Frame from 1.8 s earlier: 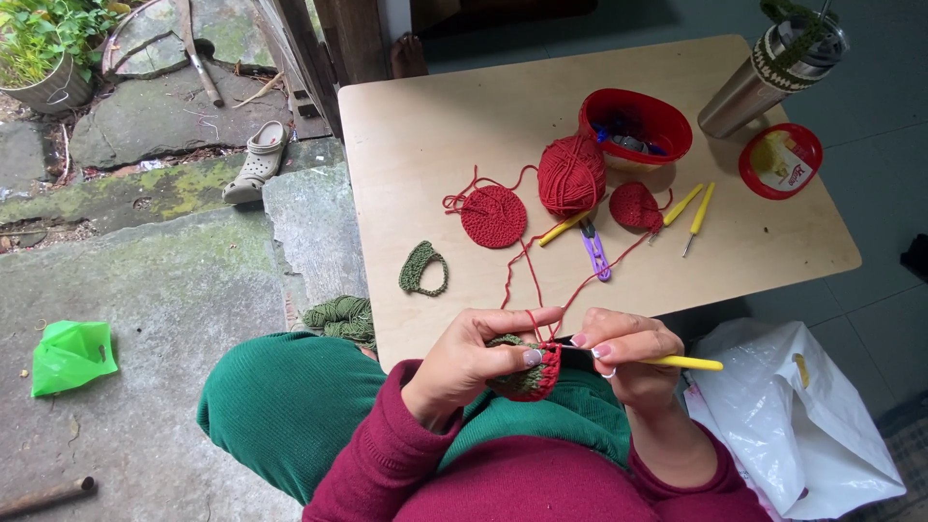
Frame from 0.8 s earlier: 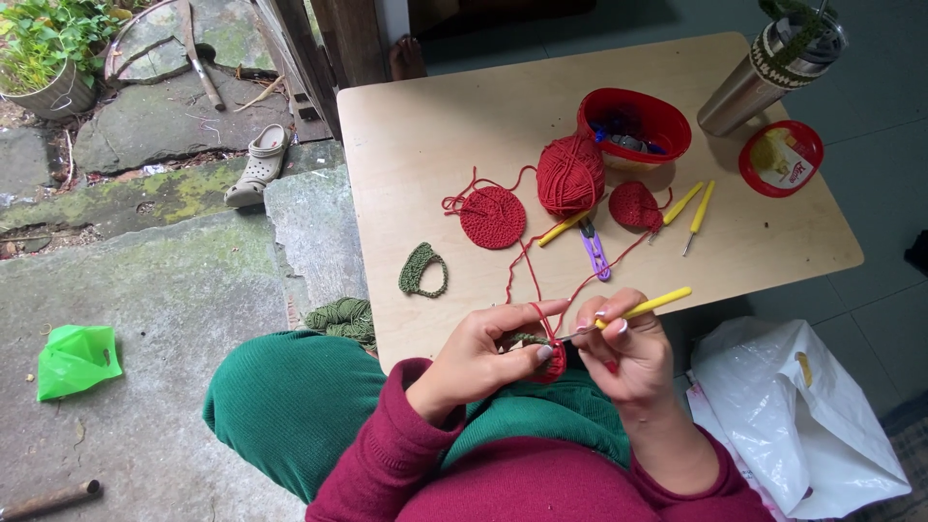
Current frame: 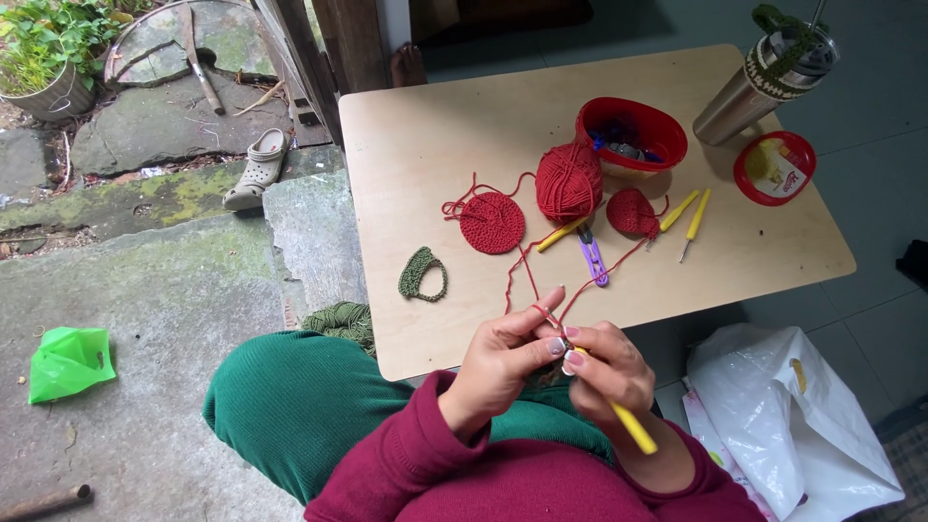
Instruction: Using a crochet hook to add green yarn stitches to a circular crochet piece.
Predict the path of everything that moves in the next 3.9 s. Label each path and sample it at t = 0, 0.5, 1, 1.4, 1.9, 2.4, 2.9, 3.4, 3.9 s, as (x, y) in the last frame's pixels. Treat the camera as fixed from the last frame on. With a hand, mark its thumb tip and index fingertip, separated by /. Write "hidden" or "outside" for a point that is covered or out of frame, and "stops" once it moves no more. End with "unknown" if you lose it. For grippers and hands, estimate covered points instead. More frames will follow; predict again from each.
yellow-handled crochet hook: (603, 391) (623, 378) (622, 319) (642, 330) (630, 360) (612, 394) (654, 337) (648, 341) (638, 365)
green and red crochet piece: (551, 362) (551, 371) (548, 354) (556, 359) (551, 342) (546, 374) (551, 344) (557, 360) (556, 357)
left hand: (557, 344)/(568, 300) (555, 351)/(564, 325) (537, 357)/(553, 326) (542, 364)/(570, 315) (536, 341)/(551, 292) (543, 351)/(570, 302) (538, 341)/(560, 298) (569, 369)/(587, 309) (564, 364)/(572, 292)
right hand: (572, 357)/(574, 358) (576, 352)/(585, 351) (611, 334)/(605, 325) (616, 344)/(610, 342) (583, 347)/(587, 342) (568, 366)/(575, 366) (619, 341)/(614, 336) (613, 340)/(613, 334) (594, 343)/(598, 340)

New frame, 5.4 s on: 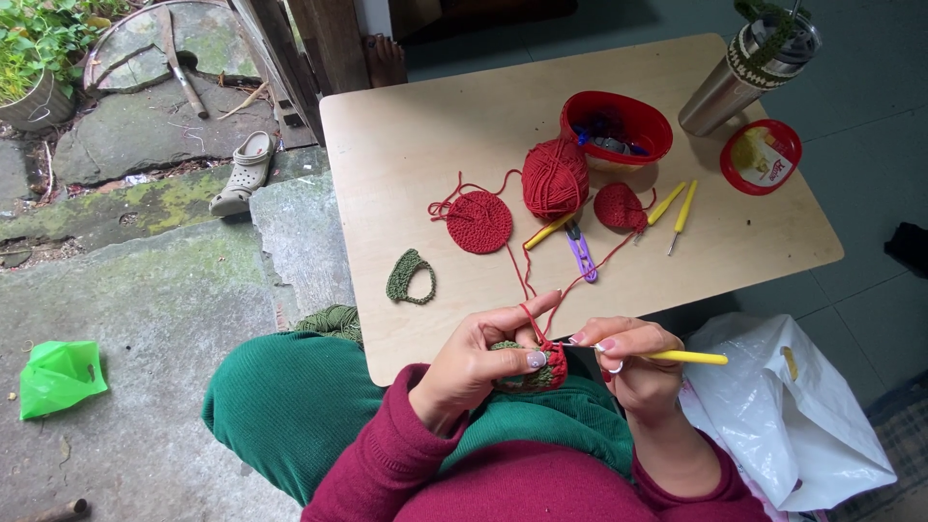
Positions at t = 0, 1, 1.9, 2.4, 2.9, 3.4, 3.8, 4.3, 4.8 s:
yellow-handled crochet hook: (645, 352) (635, 334) (622, 348) (623, 315) (633, 316) (623, 342) (627, 316) (633, 317) (633, 319)
green and red crochet piece: (531, 370) (539, 356) (561, 364) (547, 353) (549, 356) (540, 349) (551, 355) (543, 354) (543, 351)
left hand: (534, 361)/(555, 301) (548, 361)/(559, 311) (549, 353)/(566, 312) (535, 351)/(550, 316) (538, 361)/(555, 315) (522, 344)/(538, 301) (533, 360)/(547, 323) (523, 350)/(540, 315) (524, 349)/(535, 332)
right hand: (601, 353)/(613, 350) (617, 347)/(612, 333) (594, 354)/(594, 341) (607, 334)/(597, 326) (616, 336)/(598, 330) (576, 343)/(576, 343) (617, 336)/(600, 330) (610, 339)/(593, 335) (602, 335)/(593, 327)

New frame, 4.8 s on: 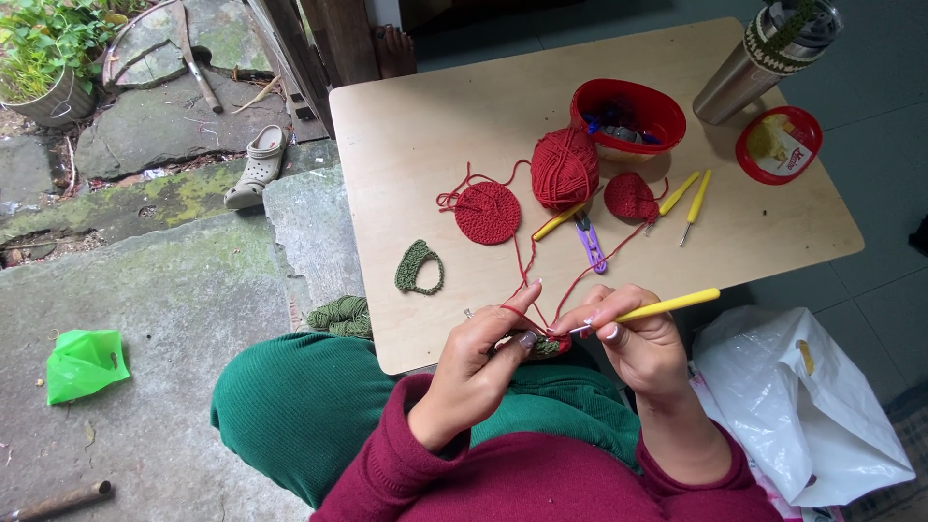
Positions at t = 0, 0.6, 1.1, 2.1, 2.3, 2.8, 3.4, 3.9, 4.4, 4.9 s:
yellow-handled crochet hook: (638, 313) (610, 354) (600, 405) (649, 343) (641, 311) (633, 317) (617, 342) (611, 277) (594, 285) (581, 302)
green and red crochet piece: (545, 345) (538, 338) (556, 352) (543, 340) (550, 342) (554, 354) (554, 369) (550, 312) (536, 329) (527, 329)
left hand: (526, 343)/(537, 327) (522, 329)/(528, 278) (542, 351)/(547, 281) (528, 342)/(535, 329) (532, 344)/(546, 307) (547, 354)/(556, 300) (549, 368)/(547, 275) (517, 302)/(521, 293) (511, 319)/(512, 318) (522, 322)/(528, 279)
right hand: (606, 329)/(596, 321) (566, 342)/(565, 338) (552, 359)/(567, 373) (599, 340)/(598, 337) (617, 323)/(608, 317) (616, 332)/(607, 321) (585, 351)/(580, 344) (595, 279)/(587, 269) (579, 291)/(568, 281) (556, 310)/(548, 297)

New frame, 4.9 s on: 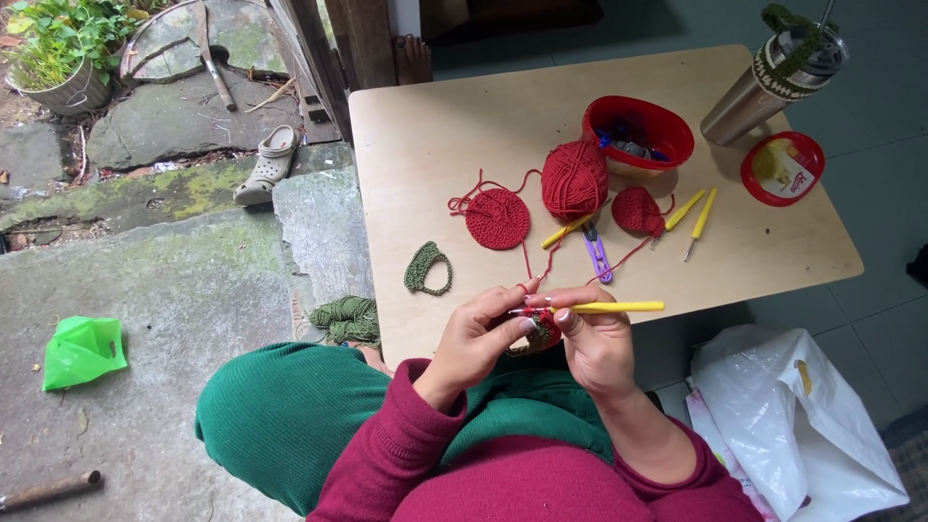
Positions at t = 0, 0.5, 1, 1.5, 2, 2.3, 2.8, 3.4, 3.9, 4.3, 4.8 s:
yellow-handled crochet hook: (589, 307) (595, 309) (612, 310) (620, 323) (613, 314) (613, 313) (612, 315) (611, 316) (611, 335) (599, 309) (606, 304)
green and red crochet piece: (534, 332) (531, 335) (531, 336) (532, 329) (534, 336) (532, 333) (529, 332) (534, 332) (541, 337) (546, 359) (545, 352)
left hand: (530, 324)/(537, 282) (525, 336)/(529, 279) (524, 329)/(535, 292) (524, 326)/(521, 308) (531, 332)/(536, 285) (534, 332)/(517, 264) (532, 335)/(495, 254) (517, 316)/(488, 259) (531, 323)/(494, 255) (492, 292)/(484, 284) (515, 322)/(536, 314)
right hand: (563, 314)/(556, 301) (574, 320)/(565, 310) (584, 317)/(579, 307) (585, 327)/(583, 314) (590, 323)/(584, 307) (591, 319)/(585, 305) (590, 320)/(587, 306) (592, 322)/(588, 308) (581, 335)/(579, 320) (591, 317)/(579, 309) (594, 314)/(581, 305)

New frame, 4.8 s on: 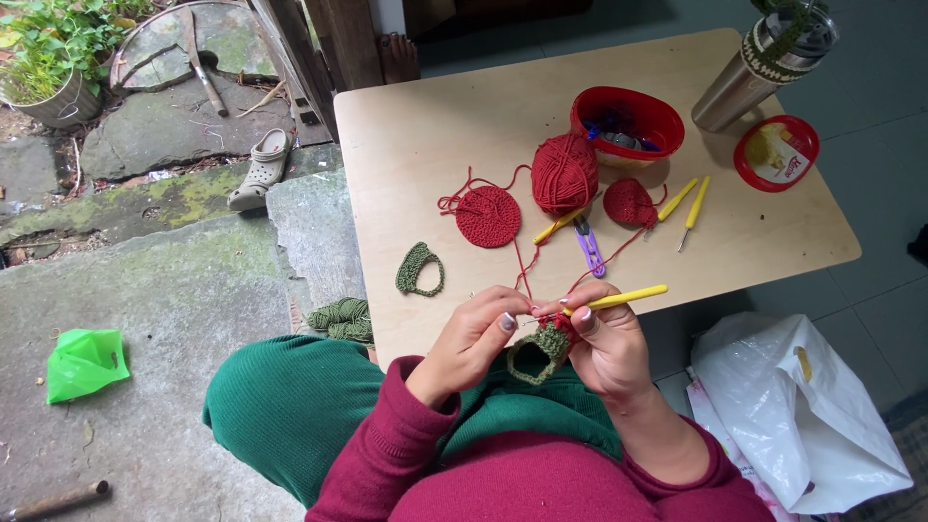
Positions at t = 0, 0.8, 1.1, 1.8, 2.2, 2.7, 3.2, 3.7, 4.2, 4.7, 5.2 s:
yellow-handled crochet hook: (600, 302) (605, 309) (589, 294) (616, 306) (624, 316) (608, 376) (608, 374) (629, 314) (620, 331) (609, 339) (609, 311)
green and red crochet piece: (541, 351) (553, 348) (551, 353) (546, 379) (544, 385) (543, 356) (526, 369) (537, 347) (540, 357) (541, 350) (549, 362)
left hand: (509, 322)/(531, 313) (541, 333)/(536, 274) (535, 341)/(538, 281) (536, 365)/(542, 358) (536, 373)/(533, 371) (538, 346)/(546, 330) (527, 351)/(538, 280) (521, 347)/(545, 289) (541, 364)/(552, 292) (546, 360)/(535, 272) (515, 335)/(510, 314)
right hand: (588, 312)/(575, 303) (590, 315)/(585, 304) (598, 304)/(577, 302) (608, 328)/(589, 317) (597, 341)/(589, 341) (560, 346)/(570, 345) (555, 358)/(574, 354) (599, 331)/(587, 323) (589, 344)/(584, 332) (575, 342)/(570, 333) (599, 326)/(581, 313)

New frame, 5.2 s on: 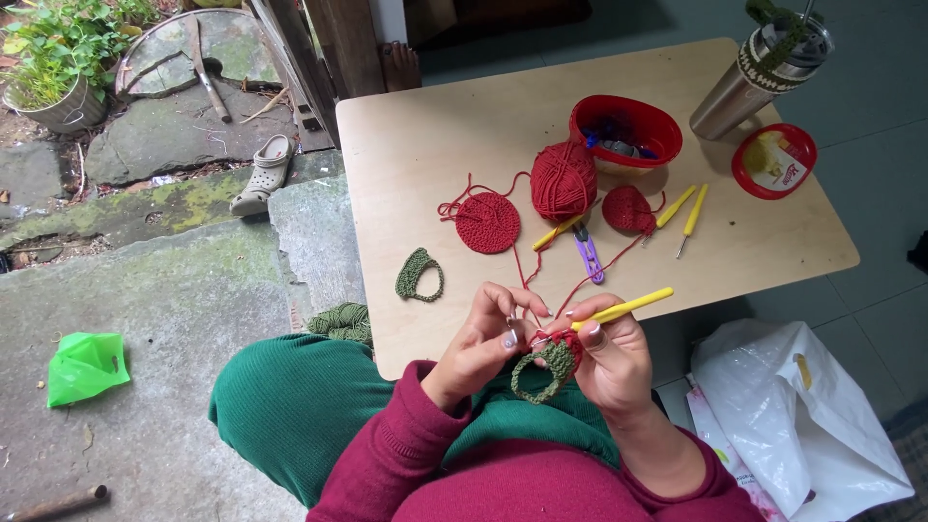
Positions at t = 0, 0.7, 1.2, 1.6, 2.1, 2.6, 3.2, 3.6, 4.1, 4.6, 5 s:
yellow-handled crochet hook: (606, 315) (587, 391) (626, 338) (632, 349) (628, 334) (635, 345) (619, 336) (612, 352) (589, 396) (630, 350) (644, 346)
green and red crochet piece: (547, 365) (543, 348) (537, 363) (526, 370) (526, 373) (524, 377) (541, 369) (544, 372) (545, 354) (541, 372) (531, 390)
left hand: (513, 338)/(508, 318) (541, 345)/(534, 293) (528, 347)/(533, 285) (522, 353)/(534, 294) (524, 361)/(541, 303) (523, 359)/(541, 303) (534, 357)/(548, 300) (540, 363)/(548, 296) (541, 352)/(539, 288) (531, 352)/(541, 292) (525, 365)/(553, 315)
right hand: (596, 329)/(579, 317) (562, 353)/(561, 350) (590, 347)/(590, 335) (581, 344)/(592, 347) (601, 345)/(598, 336) (590, 343)/(598, 347) (595, 348)/(589, 333) (581, 362)/(578, 344) (556, 351)/(561, 360) (595, 354)/(600, 340) (618, 362)/(613, 350)

